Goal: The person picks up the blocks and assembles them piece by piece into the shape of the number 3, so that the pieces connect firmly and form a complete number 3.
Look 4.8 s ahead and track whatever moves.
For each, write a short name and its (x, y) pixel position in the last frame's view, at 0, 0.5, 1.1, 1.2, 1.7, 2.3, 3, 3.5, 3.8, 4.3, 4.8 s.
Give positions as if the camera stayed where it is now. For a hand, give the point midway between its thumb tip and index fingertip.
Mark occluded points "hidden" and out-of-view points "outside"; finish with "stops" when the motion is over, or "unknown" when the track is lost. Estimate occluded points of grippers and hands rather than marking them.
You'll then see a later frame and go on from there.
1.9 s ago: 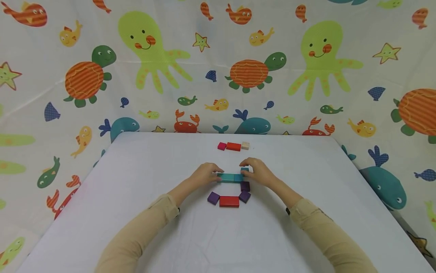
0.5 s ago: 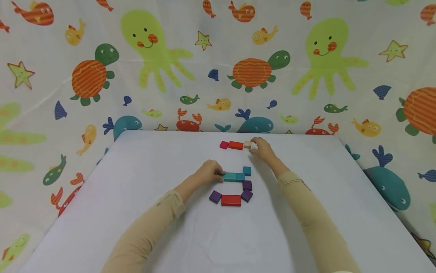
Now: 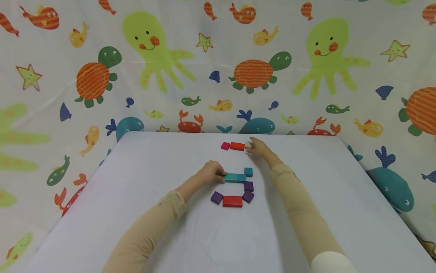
small natural wood block: (249, 146) (249, 147) (249, 147) (249, 148) (249, 151) (247, 158) (246, 163) stops

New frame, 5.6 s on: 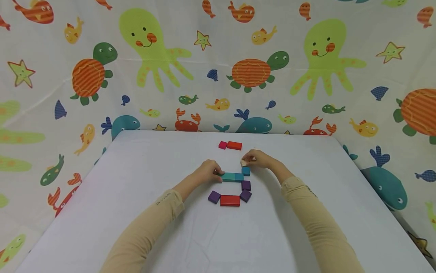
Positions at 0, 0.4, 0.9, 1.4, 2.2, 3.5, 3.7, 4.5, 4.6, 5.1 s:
left hand: (220, 177) (220, 178) (220, 178) (220, 178) (220, 178) (221, 170) (221, 164) (214, 148) (214, 147) (218, 142)
right hand: (241, 162) (241, 163) (240, 163) (240, 163) (239, 161) (241, 156) (241, 154) (237, 147) (238, 146) (235, 144)

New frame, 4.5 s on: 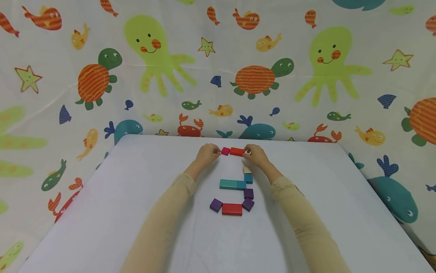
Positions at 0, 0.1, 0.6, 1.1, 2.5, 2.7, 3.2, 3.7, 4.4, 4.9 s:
red rectangular block: (237, 152) (237, 152) (237, 152) (237, 152) (242, 148) (242, 146) (246, 147) (243, 153) (236, 158) (236, 161)
small pink block: (225, 151) (225, 151) (225, 151) (226, 152) (224, 148) (223, 148) (219, 149) (207, 164) (202, 171) (202, 171)
left hand: (217, 153) (217, 152) (221, 148) (222, 152) (222, 149) (221, 149) (217, 150) (205, 165) (199, 173) (199, 173)
right hand: (240, 153) (241, 152) (238, 149) (236, 151) (241, 151) (242, 150) (245, 150) (243, 155) (235, 159) (234, 162)

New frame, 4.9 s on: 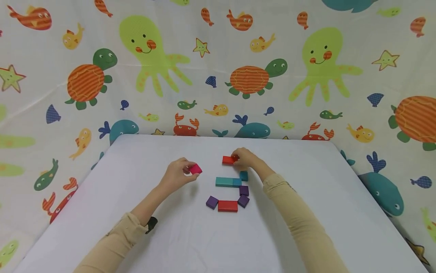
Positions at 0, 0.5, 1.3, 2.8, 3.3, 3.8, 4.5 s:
small pink block: (196, 169) (199, 166) (212, 161) (218, 162) stops
left hand: (193, 171) (198, 168) (210, 163) (215, 164) (215, 164) (215, 163) (202, 160)
right hand: (228, 161) (229, 162) (230, 162) (230, 162) (229, 162) (229, 161) (238, 157)

